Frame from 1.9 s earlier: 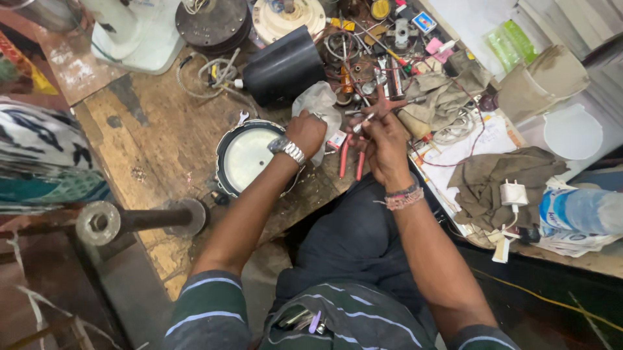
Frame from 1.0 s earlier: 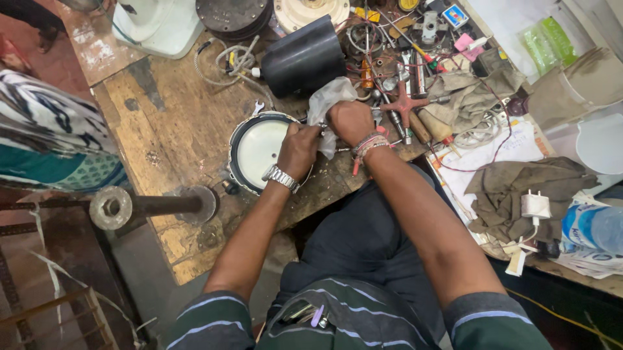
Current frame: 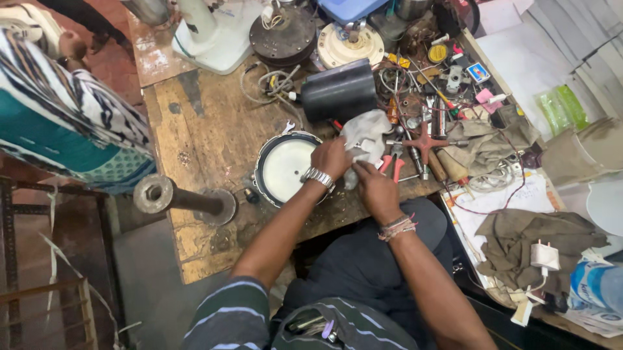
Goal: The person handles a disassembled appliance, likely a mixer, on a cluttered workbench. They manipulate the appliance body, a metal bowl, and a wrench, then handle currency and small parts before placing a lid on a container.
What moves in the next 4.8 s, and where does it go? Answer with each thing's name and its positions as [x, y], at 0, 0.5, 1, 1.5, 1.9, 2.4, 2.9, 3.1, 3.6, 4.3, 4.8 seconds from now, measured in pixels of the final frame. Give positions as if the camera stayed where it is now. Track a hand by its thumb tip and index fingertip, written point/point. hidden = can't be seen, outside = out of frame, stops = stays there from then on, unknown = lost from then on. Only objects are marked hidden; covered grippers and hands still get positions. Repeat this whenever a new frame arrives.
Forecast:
small silver vent tube: hidden hidden hidden hidden [335, 136] [354, 161] [347, 168] [338, 176] hidden hidden hidden
small silver vent tube: hidden hidden hidden hidden [374, 146] [372, 158] [368, 190] hidden hidden hidden hidden
left hand: [358, 151]/[345, 148] [340, 146]/[340, 137] [337, 135]/[334, 127] [339, 139]/[336, 129] [348, 136]/[339, 137] [375, 164]/[378, 150] [349, 175]/[348, 165] [342, 182]/[342, 169] outside outside outside
right hand: [360, 180]/[353, 163] [370, 177]/[366, 165] [343, 136]/[346, 138] [346, 143]/[348, 145] [378, 151]/[373, 145] [376, 156]/[367, 150] [375, 174]/[364, 170] [393, 134]/[395, 122] [408, 177]/[419, 161] [404, 175]/[415, 159] [402, 175]/[410, 160]

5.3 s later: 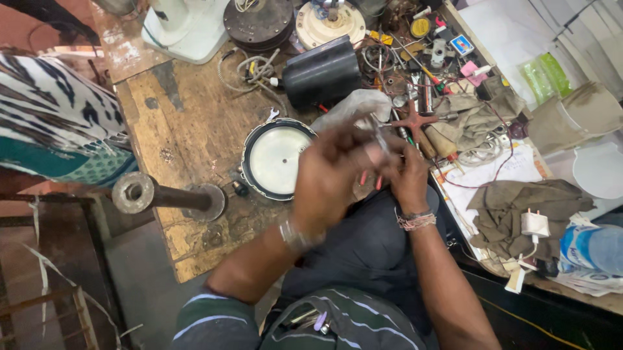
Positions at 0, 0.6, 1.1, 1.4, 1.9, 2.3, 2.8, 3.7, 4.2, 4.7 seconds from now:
small silver vent tube: [381, 139] [360, 125] hidden hidden hidden hidden hidden hidden hidden [339, 161]
left hand: [371, 164]/[373, 139] [350, 124]/[360, 118] outside outside/[419, 346] outside/[420, 338] outside [396, 345]/outside [393, 346]/outside [403, 330]/[427, 326] [334, 165]/[333, 157]
right hand: [385, 157]/[395, 139] [386, 154]/[394, 138] [387, 155]/[394, 139] [386, 155]/[393, 138] [386, 156]/[393, 138] [385, 156]/[393, 137] [385, 156]/[392, 139] [385, 155]/[392, 139] [385, 156]/[392, 140] [351, 161]/[344, 155]

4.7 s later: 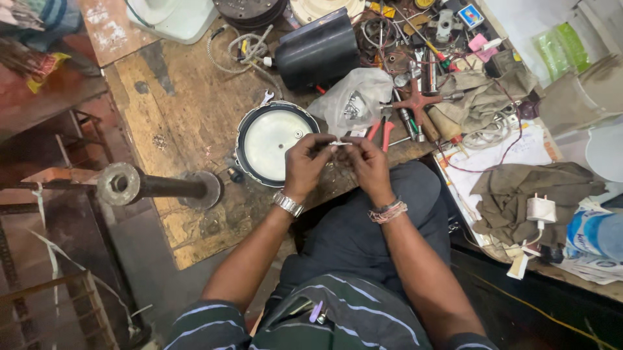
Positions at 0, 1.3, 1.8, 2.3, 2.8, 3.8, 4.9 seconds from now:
left hand: [333, 149]/[332, 140] [335, 151]/[335, 143] [334, 141]/[338, 138] [334, 141]/[339, 127] [328, 126]/[329, 111] [330, 117]/[326, 93] [377, 78]/[359, 65]

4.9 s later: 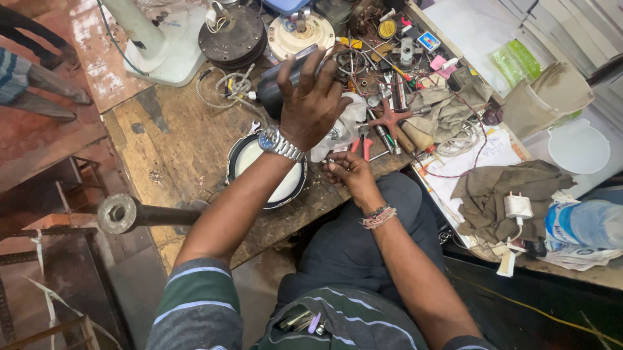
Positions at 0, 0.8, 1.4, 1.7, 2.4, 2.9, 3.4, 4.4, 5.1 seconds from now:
round metal pressure cooker lid with black gasket: [267, 171] [267, 171] [267, 171] [267, 171] [267, 171] [267, 171] [267, 171] [268, 168] [293, 137]
small silver vent tube: [331, 161] [332, 183] [337, 167] [320, 181] [297, 193] [251, 196] [253, 200] [256, 209] [269, 151]
left hand: [350, 102]/[332, 92] [335, 187]/[329, 176] [331, 173]/[334, 167] [316, 184]/[316, 175] [290, 194]/[291, 192] [250, 199]/[250, 194] [269, 222]/[270, 202] [251, 213]/[251, 210] [265, 159]/[262, 152]
right hand: [331, 165]/[328, 158] [340, 183]/[340, 175] [337, 174]/[337, 164] [321, 183]/[320, 175] [304, 197]/[307, 192] [296, 211]/[293, 197] [300, 206]/[289, 200] [285, 208]/[281, 196] [320, 159]/[315, 149]

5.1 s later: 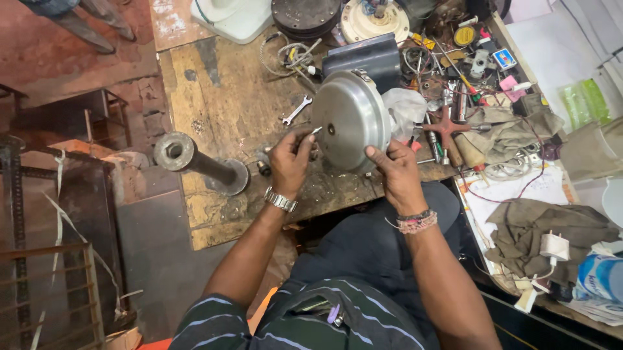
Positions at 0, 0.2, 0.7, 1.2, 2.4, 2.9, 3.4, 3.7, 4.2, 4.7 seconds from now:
round metal pressure cooker lid with black gasket: [350, 122] [349, 121] [340, 125] [346, 174] [340, 174] [343, 172] [342, 168] [341, 164] hidden hidden
left hand: [310, 138]/[309, 130] [314, 136]/[313, 128] [317, 139]/[320, 131] [360, 196]/[357, 172] [351, 190]/[348, 166] [352, 188]/[350, 161] [353, 186]/[351, 157] [351, 182]/[347, 153] unknown
right hand: [368, 151]/[364, 140] [367, 152]/[363, 140] [344, 168]/[349, 157] [344, 184]/[336, 176] [337, 183]/[337, 182] [341, 177]/[340, 174] [341, 176]/[339, 172] [341, 169]/[338, 163] [383, 171]/[386, 165] [376, 176]/[376, 171]

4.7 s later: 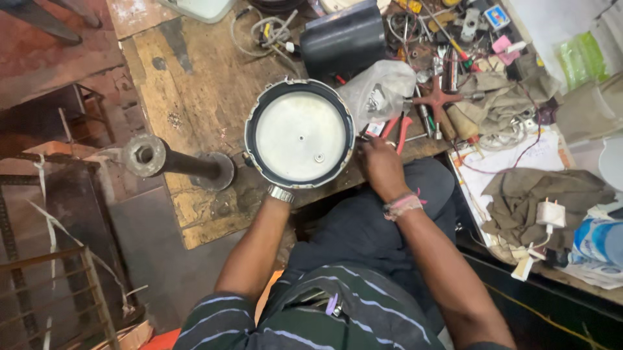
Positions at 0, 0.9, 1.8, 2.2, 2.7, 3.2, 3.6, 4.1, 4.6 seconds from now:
round metal pressure cooker lid with black gasket: hidden [332, 142] [328, 140] [330, 140] [329, 140] [328, 146] [329, 139] [326, 137] [311, 137]
right hand: [367, 154]/[367, 149] [338, 148]/[331, 142] [330, 148]/[331, 145] [318, 141]/[335, 144] [320, 143]/[336, 145] [316, 146]/[333, 148] [318, 143]/[337, 145] [324, 144]/[332, 145] [309, 141]/[319, 141]

